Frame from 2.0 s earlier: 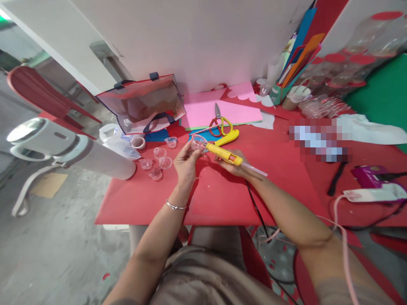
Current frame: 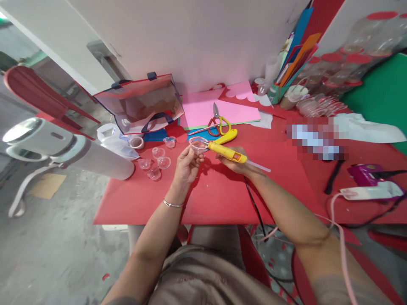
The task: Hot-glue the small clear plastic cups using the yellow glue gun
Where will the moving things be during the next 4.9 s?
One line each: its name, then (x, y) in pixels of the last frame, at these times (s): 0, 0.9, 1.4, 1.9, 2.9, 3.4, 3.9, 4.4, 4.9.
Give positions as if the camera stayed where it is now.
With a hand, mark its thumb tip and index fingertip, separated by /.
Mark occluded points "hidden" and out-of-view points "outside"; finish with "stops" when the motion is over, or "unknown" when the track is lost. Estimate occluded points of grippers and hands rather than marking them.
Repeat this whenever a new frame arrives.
small clear plastic cup: (198, 146) (198, 145) (198, 146) (198, 146) (184, 141) (185, 140) (192, 143) (190, 141) (202, 132)
yellow hot glue gun: (228, 153) (226, 156) (228, 154) (228, 154) (219, 178) (219, 178) (218, 177) (237, 154) (234, 147)
left hand: (194, 147)/(197, 145) (200, 151)/(197, 142) (199, 150)/(196, 142) (198, 149)/(196, 144) (182, 143)/(183, 148) (184, 144)/(187, 145) (191, 146)/(192, 145) (189, 142)/(190, 144) (200, 135)/(200, 133)
right hand: (221, 157)/(216, 158) (220, 159)/(215, 160) (220, 158)/(217, 159) (220, 157)/(215, 158) (255, 177)/(243, 155) unknown

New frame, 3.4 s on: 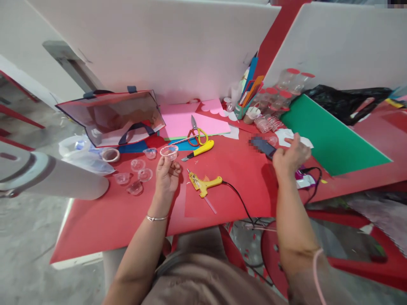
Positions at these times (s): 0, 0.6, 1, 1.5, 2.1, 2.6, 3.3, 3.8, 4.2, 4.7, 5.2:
small clear plastic cup: (169, 152) (176, 155) (174, 153) (184, 144) (189, 146) (186, 146) (193, 145) stops
yellow hot glue gun: (202, 185) (200, 184) (215, 163) (213, 156) (207, 161) (207, 159) (214, 158) (213, 158) (210, 159) (215, 155) (213, 158)
left hand: (169, 157)/(170, 157) (175, 158)/(175, 157) (173, 155)/(173, 156) (182, 147)/(182, 145) (189, 151)/(187, 146) (184, 149)/(184, 146) (193, 150)/(190, 145) (193, 151)/(189, 145) stops

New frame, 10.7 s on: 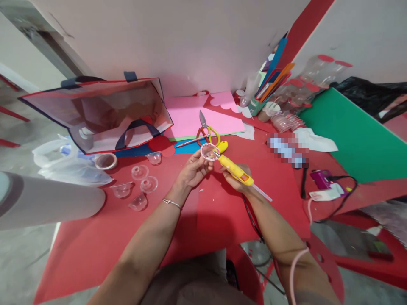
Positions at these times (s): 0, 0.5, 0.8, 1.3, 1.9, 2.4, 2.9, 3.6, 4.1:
small clear plastic cup: (210, 152) (210, 153) (210, 153) (211, 153) (211, 153) (211, 152) (210, 150) (202, 146) (201, 146)
yellow hot glue gun: (236, 171) (236, 172) (236, 172) (236, 172) (237, 173) (236, 173) (232, 163) (227, 148) (225, 149)
left hand: (208, 157)/(208, 144) (207, 157)/(209, 146) (207, 158)/(208, 146) (204, 158)/(207, 148) (205, 158)/(208, 150) (205, 158)/(208, 150) (208, 155)/(208, 148) (203, 152)/(196, 140) (202, 152)/(195, 141)

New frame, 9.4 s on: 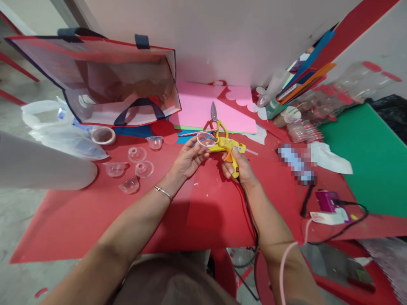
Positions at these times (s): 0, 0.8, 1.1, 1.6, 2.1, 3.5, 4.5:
right hand: (235, 147)/(223, 158) (232, 149)/(224, 162) (231, 148)/(223, 161) (231, 149)/(224, 162) (228, 154)/(226, 157) (224, 155)/(226, 163) (223, 156)/(222, 160)

